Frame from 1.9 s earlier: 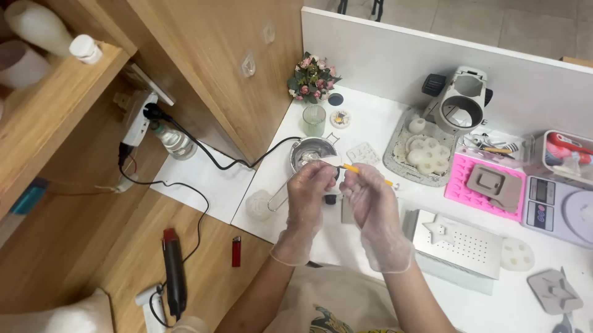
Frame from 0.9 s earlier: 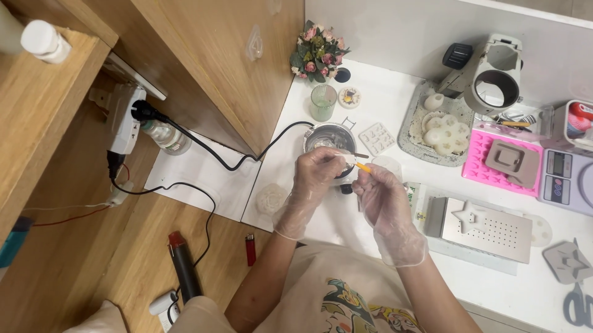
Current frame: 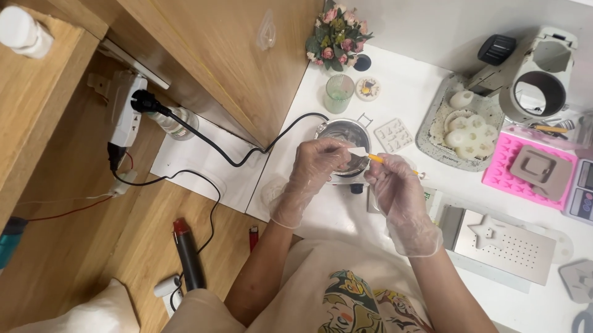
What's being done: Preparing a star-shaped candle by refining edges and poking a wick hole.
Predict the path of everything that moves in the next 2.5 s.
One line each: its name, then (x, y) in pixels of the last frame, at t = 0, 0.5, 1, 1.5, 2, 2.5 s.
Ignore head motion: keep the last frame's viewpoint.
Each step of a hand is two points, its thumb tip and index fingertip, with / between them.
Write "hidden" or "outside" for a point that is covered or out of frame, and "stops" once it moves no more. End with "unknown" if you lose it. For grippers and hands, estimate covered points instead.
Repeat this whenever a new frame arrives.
yellow-handled craft knife: (387, 164) (391, 166) (388, 166) (388, 169) (376, 175) (383, 175)
small white wax piece: (356, 152) (355, 152) (352, 153) (342, 148) stops
left hand: (349, 153)/(351, 150) (347, 153)/(349, 151) (346, 151)/(344, 153) (341, 148)/(344, 151) (336, 148)/(343, 145) (335, 145)/(338, 143)
right hand: (389, 161)/(381, 159) (387, 162)/(381, 160) (384, 162)/(378, 162) (381, 164)/(379, 159) (364, 171)/(359, 164) (367, 167)/(362, 162)

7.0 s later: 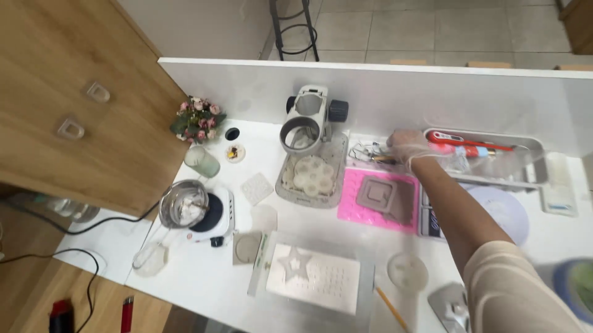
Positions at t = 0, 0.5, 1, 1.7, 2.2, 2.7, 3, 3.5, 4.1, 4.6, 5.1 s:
thin metal poking tool: hidden hidden (412, 132) (332, 259) (313, 240) (308, 244) (309, 242) (311, 243) (330, 244) (325, 249) (313, 256)
right hand: (395, 149)/(395, 150) (393, 150)/(393, 148) (408, 141)/(406, 145) (335, 253)/(335, 253) (313, 244)/(313, 244) (306, 249)/(309, 251) (309, 248)/(311, 247) (310, 248)/(312, 246) (338, 236)/(340, 244) (328, 247)/(330, 252) (309, 259)/(309, 262)

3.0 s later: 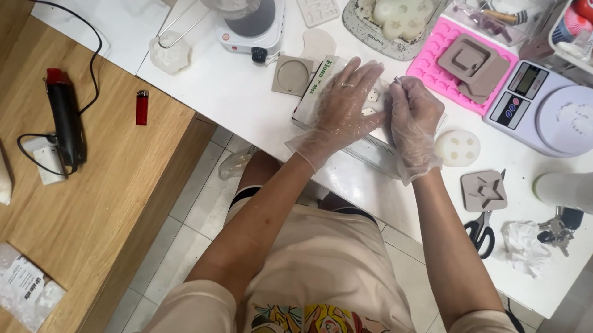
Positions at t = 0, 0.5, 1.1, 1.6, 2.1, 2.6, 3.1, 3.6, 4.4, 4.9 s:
white star-shaped candle: (375, 95) (375, 95) (375, 95) (371, 103) (373, 112) stops
thin metal poking tool: (396, 81) (396, 83) (429, 88) (422, 93) (406, 96) (396, 96) (392, 97) (392, 97) (426, 94) (406, 94)
left hand: (384, 117)/(379, 66) (384, 119)/(380, 67) (369, 118)/(383, 69) (359, 128)/(374, 81) (370, 129)/(372, 90) (370, 129)/(371, 90) (371, 129)/(371, 90) (372, 129)/(371, 91) (361, 131)/(370, 83) (371, 129)/(367, 93)
right hand: (394, 87)/(393, 89) (394, 89)/(394, 89) (451, 80)/(442, 92) (430, 89)/(424, 98) (402, 97)/(394, 103) (394, 100)/(391, 102) (391, 101)/(389, 103) (390, 101)/(387, 105) (426, 91)/(419, 101) (402, 96)/(396, 103)

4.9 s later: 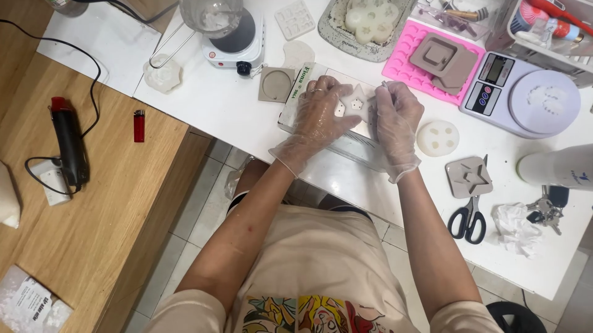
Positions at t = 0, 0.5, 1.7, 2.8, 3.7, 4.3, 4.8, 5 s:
thin metal poking tool: (384, 86) (378, 88) (401, 90) (388, 90) (381, 92) (389, 96) (384, 101) (382, 102)
right hand: (380, 88)/(375, 95) (375, 91)/(371, 96) (418, 81)/(411, 90) (385, 94)/(379, 98) (380, 96)/(381, 96) (401, 94)/(397, 95) (380, 105)/(377, 111) (380, 106)/(379, 109)

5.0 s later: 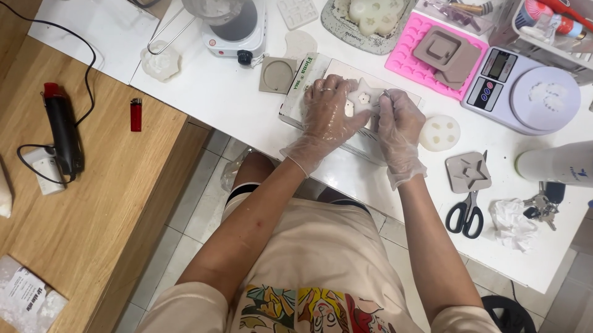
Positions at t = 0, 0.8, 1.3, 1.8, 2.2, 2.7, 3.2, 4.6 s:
white star-shaped candle: (363, 98) (364, 97) (363, 100) (361, 94) (394, 95) (416, 117) (424, 120) (431, 123)
thin metal poking tool: (385, 93) (382, 94) (413, 91) (402, 107) (450, 134) (483, 175) (490, 181) (443, 158)
left hand: (367, 116)/(355, 85) (367, 115)/(356, 84) (363, 119)/(355, 86) (364, 113)/(357, 81) (378, 128)/(383, 59) (374, 150)/(398, 66) (395, 150)/(400, 66) (405, 158)/(409, 81)
right hand: (383, 97)/(382, 101) (381, 97)/(379, 99) (432, 88)/(421, 94) (416, 104)/(400, 100) (494, 132)/(465, 110) (551, 174)/(500, 164) (555, 188)/(509, 169) (470, 167)/(466, 155)

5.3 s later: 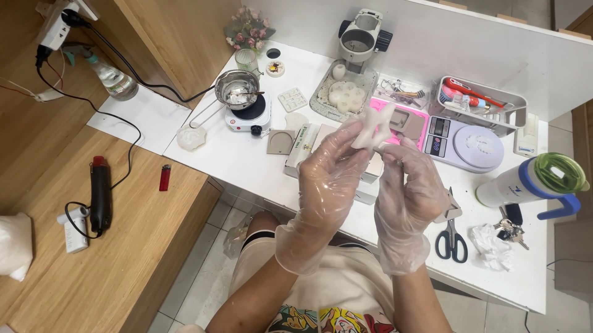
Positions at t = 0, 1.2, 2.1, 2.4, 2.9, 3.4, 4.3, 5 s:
white star-shaped candle: (376, 129) (370, 143) (377, 144) (379, 144) (378, 143) (376, 148) (376, 152) (376, 143)
thin metal poking tool: (385, 152) (415, 148) (393, 147) (392, 147) (390, 147) (403, 147) (409, 143) (397, 143)
left hand: (368, 156)/(360, 124) (338, 139)/(361, 121) (365, 149)/(372, 128) (372, 153)/(376, 130) (371, 152)/(377, 131) (363, 147)/(372, 129) (362, 149)/(376, 136) (377, 157)/(378, 133)
right hand: (392, 156)/(392, 150) (440, 150)/(428, 146) (403, 148)/(397, 145) (401, 147)/(396, 150) (394, 149)/(390, 151) (408, 150)/(403, 147) (429, 144)/(425, 140) (407, 147)/(406, 146)

